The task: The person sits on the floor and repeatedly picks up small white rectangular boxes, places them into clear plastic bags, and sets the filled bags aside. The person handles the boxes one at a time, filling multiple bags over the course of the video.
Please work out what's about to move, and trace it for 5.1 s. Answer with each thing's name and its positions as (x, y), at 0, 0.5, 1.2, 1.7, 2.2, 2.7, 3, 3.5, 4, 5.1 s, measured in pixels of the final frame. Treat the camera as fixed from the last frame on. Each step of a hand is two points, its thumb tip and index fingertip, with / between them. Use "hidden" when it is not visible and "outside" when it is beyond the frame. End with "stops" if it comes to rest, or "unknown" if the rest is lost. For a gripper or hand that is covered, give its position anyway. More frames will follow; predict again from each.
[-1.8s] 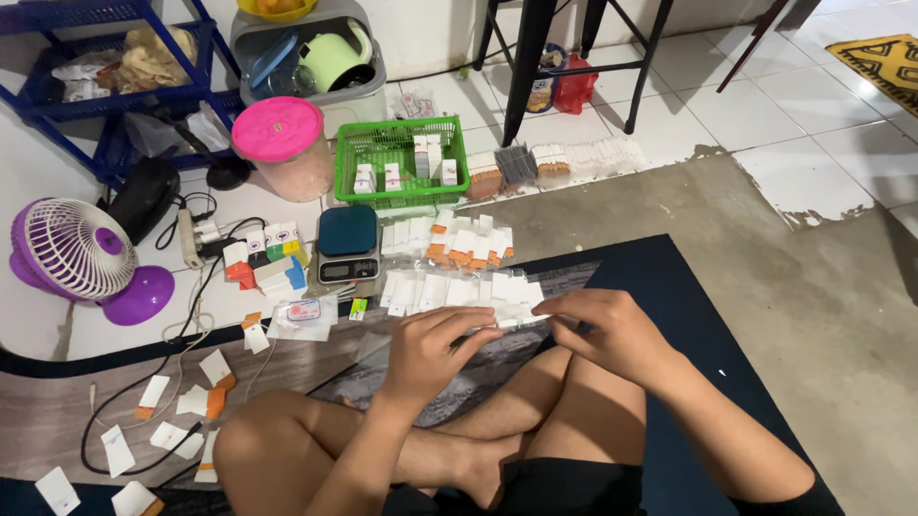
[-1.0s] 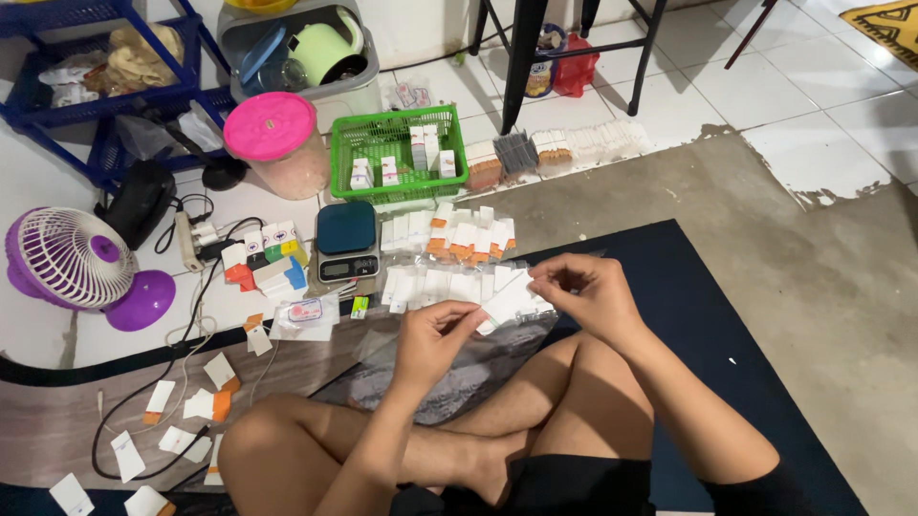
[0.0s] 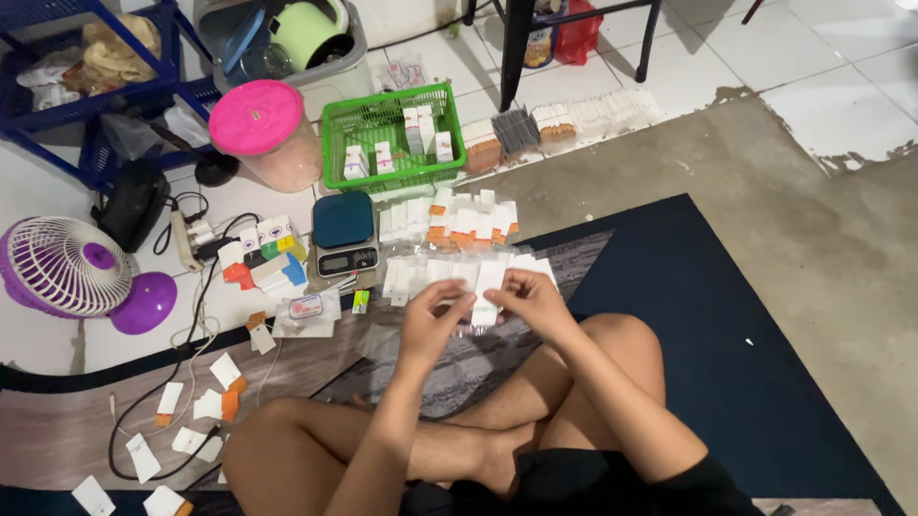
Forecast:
white box in clear bag: (488, 294) (538, 223) (549, 279) (538, 273) stops
empty clear plastic bag: (380, 343) (388, 342) (396, 342) (408, 341) (460, 363) (446, 404) (416, 448) (219, 395) (289, 368) (290, 326)
metal stapler with red tips: (344, 284) (344, 284) (344, 284) (344, 284) (344, 284) hidden hidden hidden hidden (412, 231)
left hand: (469, 290)/(457, 276) (422, 241)/(414, 234) (383, 348)/(369, 345) (386, 335)/(382, 338) (449, 359)/(447, 351) (450, 358)/(434, 346) (423, 378)/(424, 365) (209, 382)/(212, 377) (292, 379)/(242, 372) (416, 244)/(407, 223)
right hand: (489, 295)/(494, 296) (543, 230)/(547, 222) (554, 279)/(559, 272) (570, 272)/(573, 266) (479, 356)/(482, 352) (473, 369)/(483, 364) (475, 369)/(479, 369) (444, 432)/(419, 399) (472, 283)/(466, 269) (454, 268)/(450, 236)

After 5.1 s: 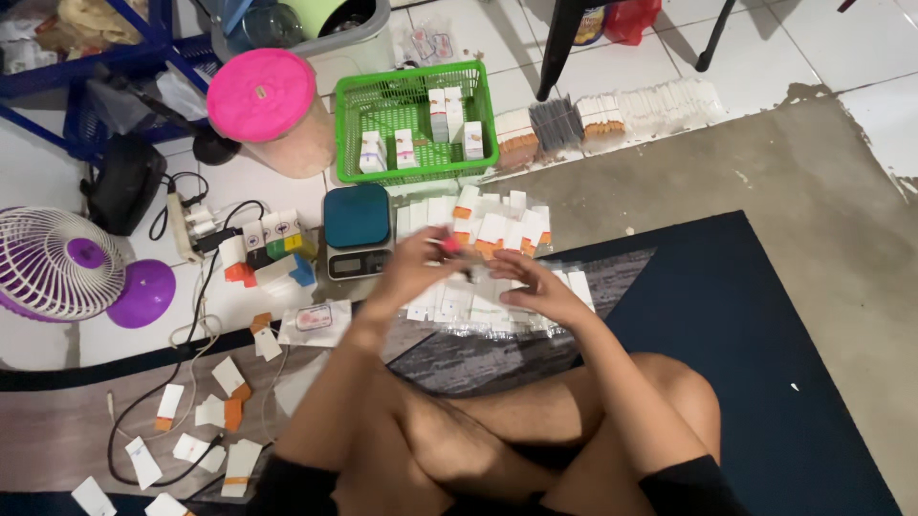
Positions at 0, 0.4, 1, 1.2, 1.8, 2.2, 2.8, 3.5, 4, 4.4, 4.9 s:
metal stapler with red tips: (459, 251) (582, 243) (590, 255) (596, 245) (613, 263) stops
white box in clear bag: hidden hidden (461, 272) (475, 266) (500, 250) (507, 253) (517, 252) (521, 256) (517, 267) (519, 268) (518, 286)
left hand: (462, 265)/(452, 237) (514, 272)/(503, 260) (480, 292)/(468, 288) (470, 276)/(463, 273) (494, 254)/(497, 248) (464, 231)/(494, 231) (488, 251)/(484, 249) (491, 253)/(490, 251) (505, 260)/(501, 252) (494, 260)/(493, 253) (490, 281)/(496, 277)
right hand: (506, 297)/(500, 257) (574, 261)/(572, 255) (589, 264)/(605, 253) (586, 249)/(601, 233) (522, 264)/(506, 253) (531, 259)/(532, 248) (541, 253)/(548, 242) (541, 254)/(540, 244) (538, 262)/(536, 257) (552, 262)/(546, 252) (554, 281)/(543, 277)

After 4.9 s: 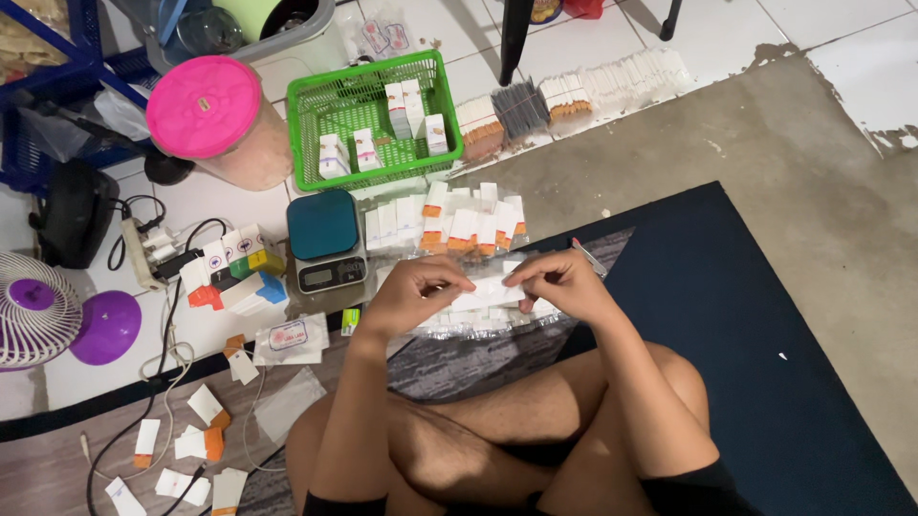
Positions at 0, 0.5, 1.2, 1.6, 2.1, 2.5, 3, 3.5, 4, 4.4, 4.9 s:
white box in clear bag: (488, 292) (481, 257) (470, 253) (463, 258) (471, 283) (488, 295) (488, 297) (487, 289) (488, 289) (487, 289) (476, 277)
left hand: (457, 290)/(464, 285) (472, 255)/(455, 242) (448, 248)/(448, 253) (434, 247)/(436, 247) (458, 257)/(455, 256) (488, 272)/(483, 270) (490, 270)/(486, 276) (491, 267)/(485, 263) (495, 269)/(488, 266) (490, 269)/(487, 267) (477, 267)/(473, 262)
right hand: (525, 284)/(513, 281) (501, 263)/(511, 242) (483, 275)/(484, 261) (474, 282)/(474, 265) (493, 274)/(491, 246) (498, 270)/(498, 259) (498, 272)/(501, 267) (499, 263)/(512, 249) (500, 261)/(509, 248) (502, 264)/(502, 244) (583, 276)/(591, 255)

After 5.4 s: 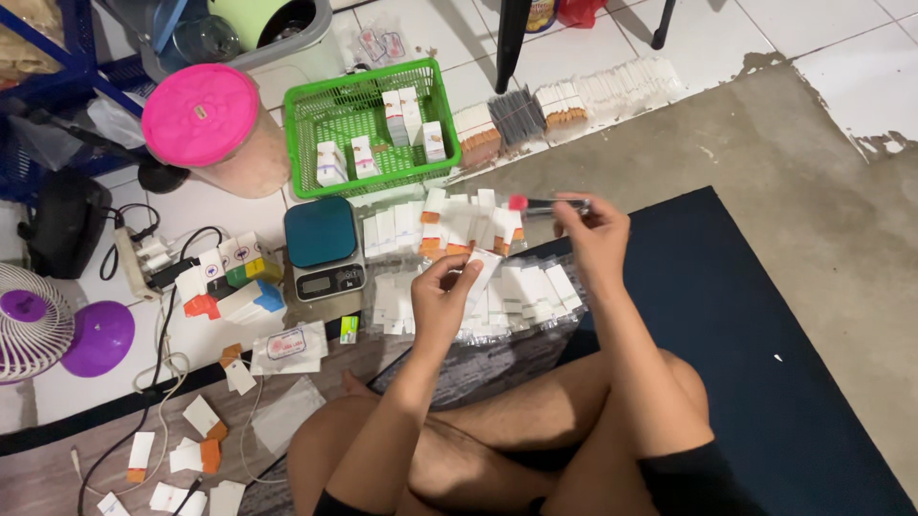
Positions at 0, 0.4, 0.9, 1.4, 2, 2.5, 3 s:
metal stapler with red tips: (546, 206) (575, 270) (560, 281) (558, 275) (527, 270) (590, 236) hidden
white box in clear bag: (480, 272) (506, 290) (513, 298) (521, 285) (498, 244) (592, 188) (592, 188)
left hand: (479, 265)/(476, 262) (522, 284)/(521, 286) (539, 289)/(537, 291) (530, 296)/(521, 288) (480, 273)/(461, 265) (489, 295)/(481, 302) (475, 284)/(473, 292)
right hand: (560, 203)/(560, 197) (621, 229)/(591, 250) (594, 237)/(571, 269) (584, 224)/(567, 255) (508, 263)/(514, 266) (580, 225)/(590, 235) (510, 289)/(523, 276)

